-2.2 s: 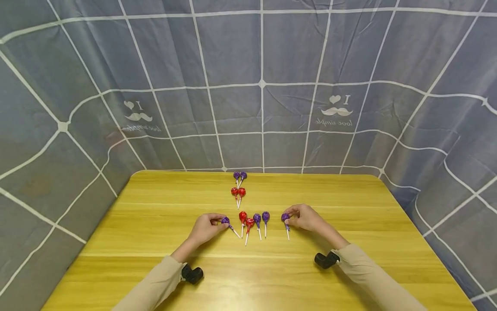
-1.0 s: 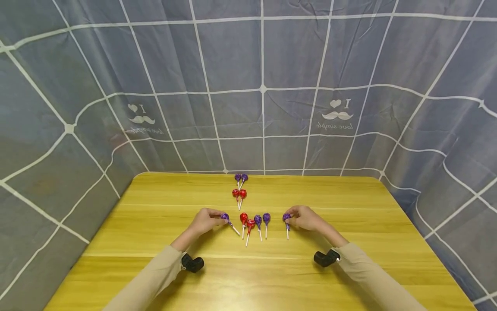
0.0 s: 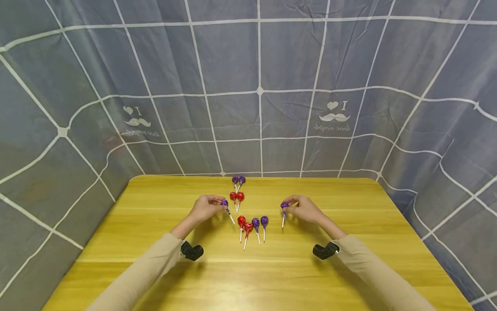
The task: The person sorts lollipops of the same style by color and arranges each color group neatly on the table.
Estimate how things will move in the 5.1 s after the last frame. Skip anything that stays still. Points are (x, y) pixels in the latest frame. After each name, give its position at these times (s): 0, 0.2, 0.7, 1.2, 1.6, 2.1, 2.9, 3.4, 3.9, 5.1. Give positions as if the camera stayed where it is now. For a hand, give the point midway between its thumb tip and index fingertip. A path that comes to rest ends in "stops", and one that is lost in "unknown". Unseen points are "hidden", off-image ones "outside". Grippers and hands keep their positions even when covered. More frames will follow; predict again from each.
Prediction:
purple lollipop: (225, 205) (227, 198) (235, 186) (238, 184) (241, 183) (244, 180) (248, 175) (255, 177) (256, 178) (258, 181)
purple lollipop: (285, 207) (283, 203) (280, 191) (270, 188) (267, 186) (269, 182) (265, 176) (264, 177) (264, 178) (264, 181)
left hand: (222, 204) (225, 198) (232, 186) (235, 183) (237, 183) (242, 177) (247, 175) (253, 176) (254, 177) (256, 180)
right hand: (281, 207) (280, 203) (277, 192) (268, 188) (265, 187) (267, 181) (264, 176) (263, 177) (262, 178) (262, 182)

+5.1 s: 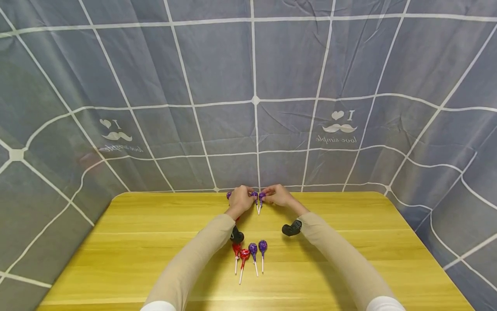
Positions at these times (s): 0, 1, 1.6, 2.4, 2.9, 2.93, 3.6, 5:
left hand: (253, 195) (254, 194) (254, 195) (245, 196) (234, 209) (233, 210) (228, 232) (235, 243)
right hand: (260, 197) (260, 197) (262, 197) (267, 193) (269, 207) (268, 208) (263, 226) (244, 246)

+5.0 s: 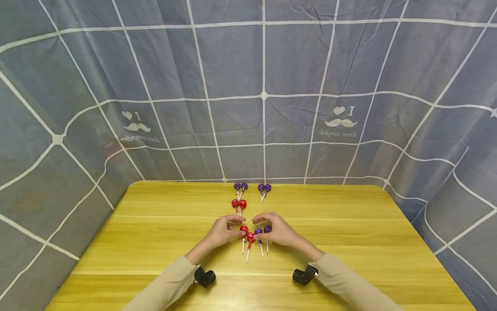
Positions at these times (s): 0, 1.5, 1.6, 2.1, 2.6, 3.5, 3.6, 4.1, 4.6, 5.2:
red lollipop: (244, 231) (239, 231) (239, 232) (237, 232) (236, 232) (237, 224) (237, 222) (243, 214) (250, 205) (255, 198)
red lollipop: (250, 238) (251, 236) (251, 236) (251, 235) (252, 231) (266, 221) (269, 219) (277, 213) (275, 205) (272, 199)
left hand: (242, 227) (240, 231) (239, 231) (237, 232) (236, 232) (236, 225) (237, 222) (242, 214) (249, 204) (254, 197)
right hand: (251, 229) (246, 238) (246, 238) (247, 238) (248, 233) (264, 221) (265, 221) (274, 213) (274, 205) (271, 198)

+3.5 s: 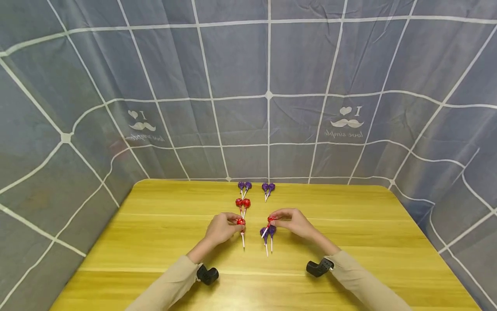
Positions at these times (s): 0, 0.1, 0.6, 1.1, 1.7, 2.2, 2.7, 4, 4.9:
red lollipop: (241, 224) (241, 222) (247, 214) (254, 204) (260, 198) (262, 199) stops
red lollipop: (270, 221) (273, 219) (281, 213) (280, 205) (277, 198) (275, 198) (273, 200) stops
left hand: (241, 224) (241, 222) (246, 214) (253, 203) (259, 197) (262, 199) stops
right hand: (268, 221) (269, 220) (278, 213) (279, 205) (275, 197) (273, 198) (271, 200) stops

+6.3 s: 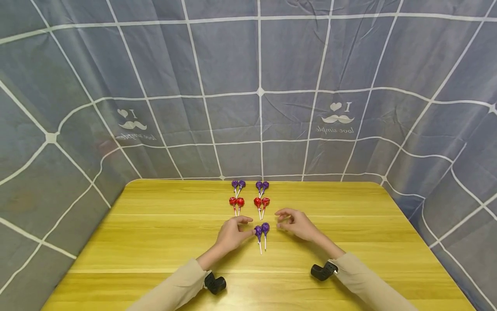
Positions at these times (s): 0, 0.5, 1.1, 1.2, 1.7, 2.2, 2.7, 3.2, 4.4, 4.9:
purple lollipop: (258, 232) (258, 232) (258, 230) (258, 230) (258, 230) (257, 230) (258, 229) (257, 229) (254, 214) (258, 203)
purple lollipop: (266, 229) (266, 229) (265, 229) (265, 229) (265, 229) (265, 229) (265, 229) (266, 229) (283, 216) (286, 207)
left hand: (251, 226) (256, 228) (258, 230) (258, 229) (258, 230) (258, 229) (258, 230) (257, 230) (253, 213) (257, 203)
right hand: (273, 221) (266, 225) (262, 228) (262, 228) (262, 229) (262, 230) (262, 230) (263, 229) (281, 217) (284, 207)

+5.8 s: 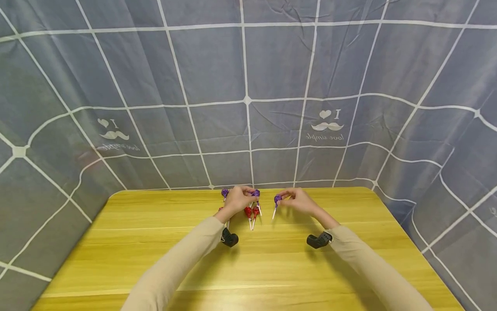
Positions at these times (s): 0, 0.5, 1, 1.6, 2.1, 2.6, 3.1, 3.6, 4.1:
purple lollipop: (256, 195) (262, 192) (265, 191) (271, 190) (270, 190) (272, 191) stops
purple lollipop: (277, 200) (277, 194) (277, 192) (278, 190) (280, 192) stops
left hand: (255, 195) (262, 191) (264, 190) (270, 189) (269, 189) (271, 190) stops

